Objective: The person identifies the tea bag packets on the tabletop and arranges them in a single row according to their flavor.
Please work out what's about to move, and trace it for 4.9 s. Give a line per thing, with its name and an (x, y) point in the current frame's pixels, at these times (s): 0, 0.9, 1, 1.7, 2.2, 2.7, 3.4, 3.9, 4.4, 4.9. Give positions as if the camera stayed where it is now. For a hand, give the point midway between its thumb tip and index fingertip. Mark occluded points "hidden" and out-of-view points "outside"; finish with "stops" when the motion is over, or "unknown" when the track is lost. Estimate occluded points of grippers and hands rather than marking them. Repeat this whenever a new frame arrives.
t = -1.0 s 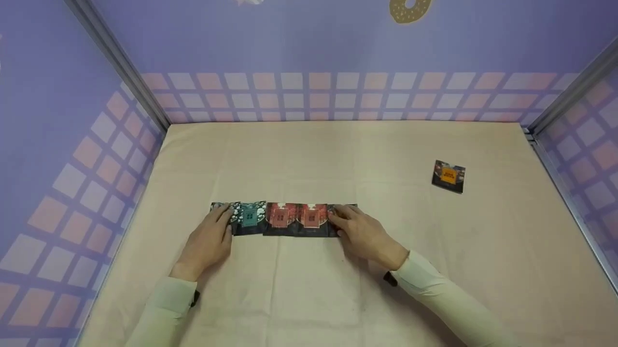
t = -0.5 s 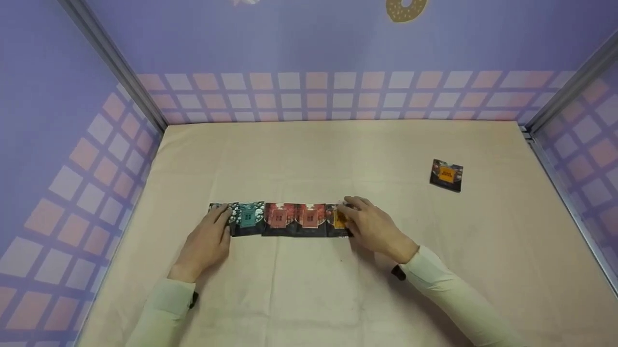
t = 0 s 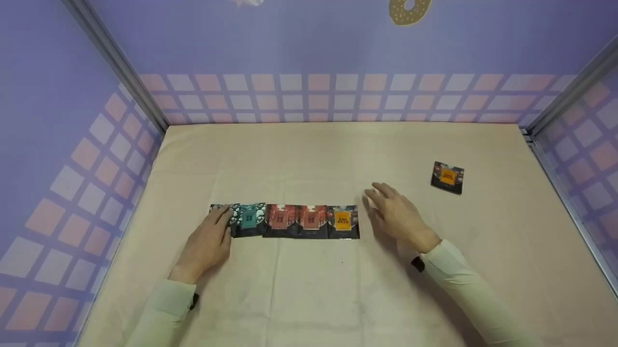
black tea bag packet with orange label: (447, 177) (447, 177) (447, 177) (448, 176) (447, 177) (447, 178) (431, 188) (414, 198) (399, 211) (383, 220)
right hand: (364, 196) (402, 180) (406, 179) (428, 172) (432, 171) (432, 173) (417, 183) (399, 196) (384, 209) (369, 219)

